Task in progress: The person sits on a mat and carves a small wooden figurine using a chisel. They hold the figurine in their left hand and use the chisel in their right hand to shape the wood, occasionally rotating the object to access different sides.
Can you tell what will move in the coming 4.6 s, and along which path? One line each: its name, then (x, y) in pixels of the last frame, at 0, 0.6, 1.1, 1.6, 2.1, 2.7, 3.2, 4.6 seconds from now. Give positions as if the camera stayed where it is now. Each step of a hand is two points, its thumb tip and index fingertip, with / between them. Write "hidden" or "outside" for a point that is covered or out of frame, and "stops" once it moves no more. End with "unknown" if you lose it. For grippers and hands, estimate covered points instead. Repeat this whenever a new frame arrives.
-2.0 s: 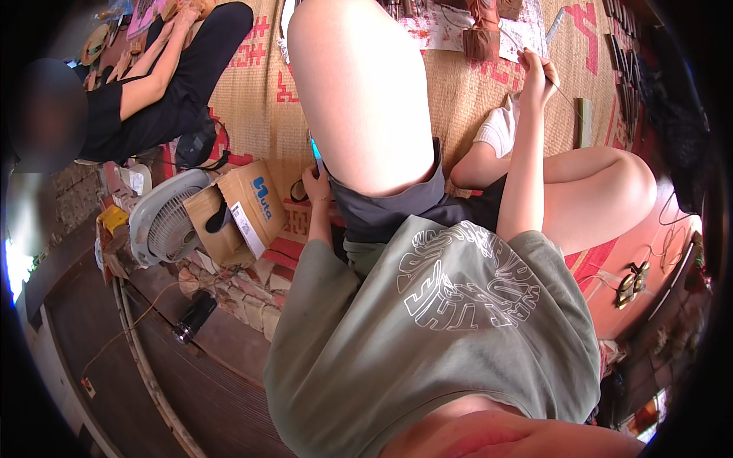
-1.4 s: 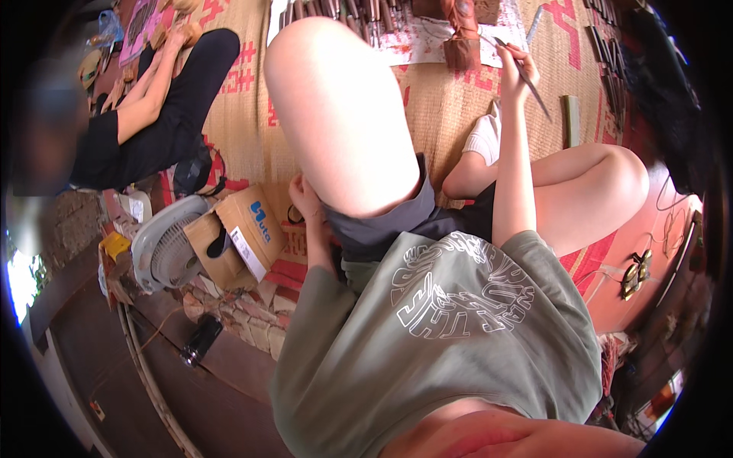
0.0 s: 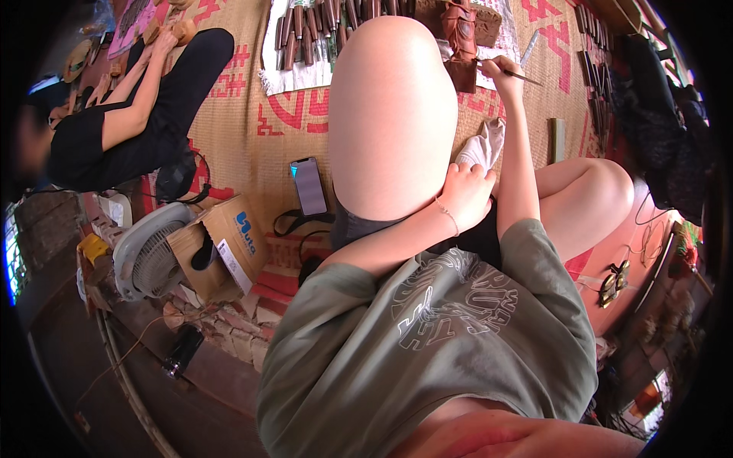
dark metal carving chisel: (508, 73) (575, 24) (523, 6) outside outside (482, 17) (490, 60) (490, 126)
left hand: (485, 200)/(485, 179) (481, 184)/(484, 157) (484, 184)/(487, 158) (500, 128)/(488, 110) (494, 136)/(486, 123) (480, 122)/(463, 87) (478, 107)/(451, 79) (465, 112)/(439, 83)
right hand: (486, 62)/(485, 64) (535, 3)/(535, 11) (524, 15)/(524, 11) (489, 21)/(487, 12) (477, 10)/(494, 8) (479, 36)/(483, 35) (485, 62)/(477, 62) (490, 125)/(486, 118)

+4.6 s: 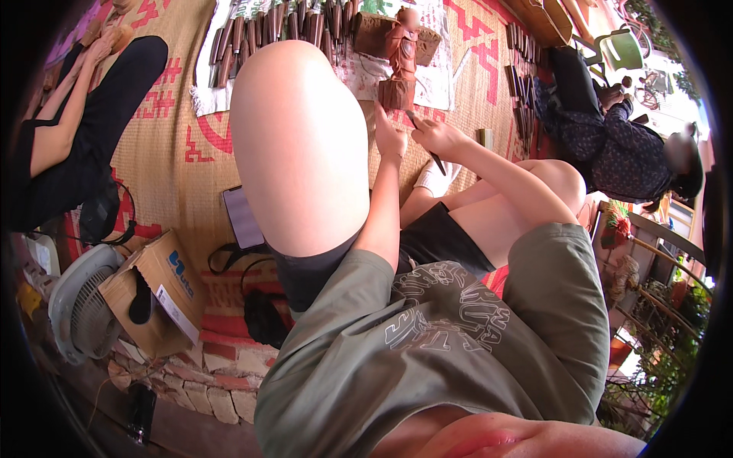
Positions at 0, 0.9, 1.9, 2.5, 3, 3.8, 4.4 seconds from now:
dark metal carving chisel: (426, 141) (435, 122) (429, 123) (422, 122) (412, 133) (412, 105) (399, 135)
left hand: (397, 129)/(373, 101) (398, 131)/(375, 99) (402, 139)/(390, 105) (396, 138)/(381, 105) (386, 137)/(370, 103) (383, 136)/(367, 104) (377, 134)/(362, 102)
right hand: (426, 140)/(422, 133) (432, 121)/(421, 116) (430, 128)/(423, 126) (422, 134)/(417, 129) (417, 145)/(412, 141) (410, 117)/(407, 108) (404, 149)/(401, 143)

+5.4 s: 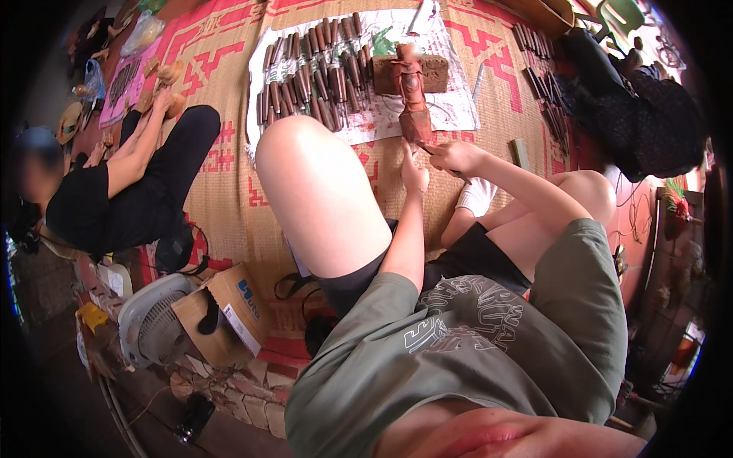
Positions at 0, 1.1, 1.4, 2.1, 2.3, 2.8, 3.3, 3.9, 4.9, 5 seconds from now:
dark metal carving chisel: (443, 161) (448, 149) (445, 143) (450, 155) (439, 131) (446, 156) (443, 136) (440, 146) (443, 136) (447, 158)
right hand: (445, 167)/(442, 163) (447, 153)/(447, 151) (447, 150)/(446, 146) (451, 160)/(449, 159) (446, 143)/(444, 141) (447, 162)/(449, 160) (445, 145)/(443, 140) (442, 154)/(442, 150) (441, 149)/(442, 145) (442, 161)/(444, 156)

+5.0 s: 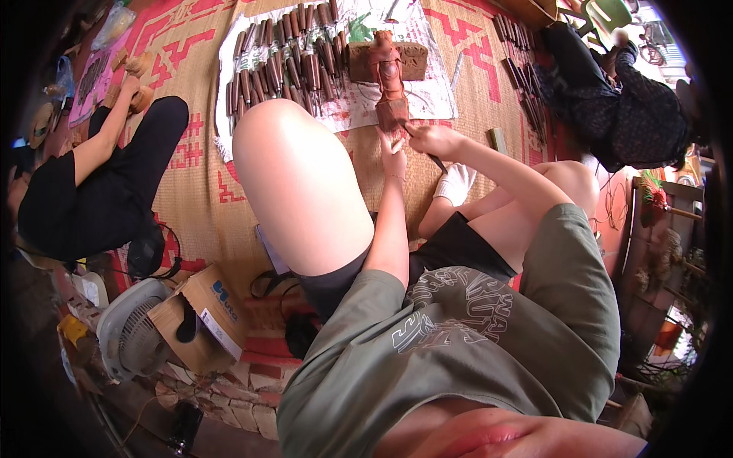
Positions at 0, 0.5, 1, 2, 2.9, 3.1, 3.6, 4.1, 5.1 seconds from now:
dark metal carving chisel: (424, 147) (417, 128) (423, 150) (427, 145) (460, 103) (453, 108) (460, 117) stops
left hand: (398, 152)/(373, 126) (397, 153)/(374, 125) (397, 154)/(373, 126) (391, 150)/(374, 126) (414, 88)/(417, 74) (251, 178)/(232, 155) (293, 275)/(274, 261) (283, 260)/(272, 260) (278, 236)/(262, 238)
right hand: (418, 149)/(420, 145) (419, 140)/(418, 135) (427, 151)/(424, 149) (433, 151)/(433, 149) (456, 109)/(440, 106) (455, 110)/(436, 106) (466, 118)/(447, 113) stops

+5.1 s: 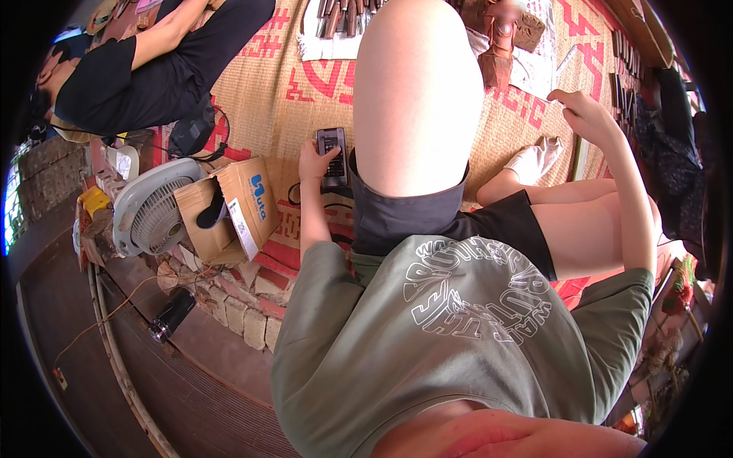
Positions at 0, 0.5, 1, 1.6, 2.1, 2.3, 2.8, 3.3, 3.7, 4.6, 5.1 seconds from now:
dark metal carving chisel: (564, 104) (562, 103) (564, 105) (563, 104) (561, 105) (560, 104) (519, 106) (514, 101) (505, 102) (510, 99) (510, 94)
left hand: (336, 148)/(318, 145) (327, 149)/(319, 147) (334, 149)/(319, 145) (339, 145)/(314, 136) (345, 141)/(315, 136) (335, 132)/(317, 133) (309, 92)/(292, 73) (492, 92)/(487, 81) (496, 90)/(486, 77) (495, 85)/(478, 72) (496, 88)/(479, 70)
right hand: (570, 109)/(552, 95) (570, 111)/(551, 97) (570, 112)/(552, 97) (570, 111)/(552, 98) (569, 112)/(551, 98) (564, 108)/(548, 95) (521, 105)/(510, 89) (509, 106)/(504, 94) (497, 86)/(498, 77) (504, 79)/(509, 76) (501, 80)/(505, 78)

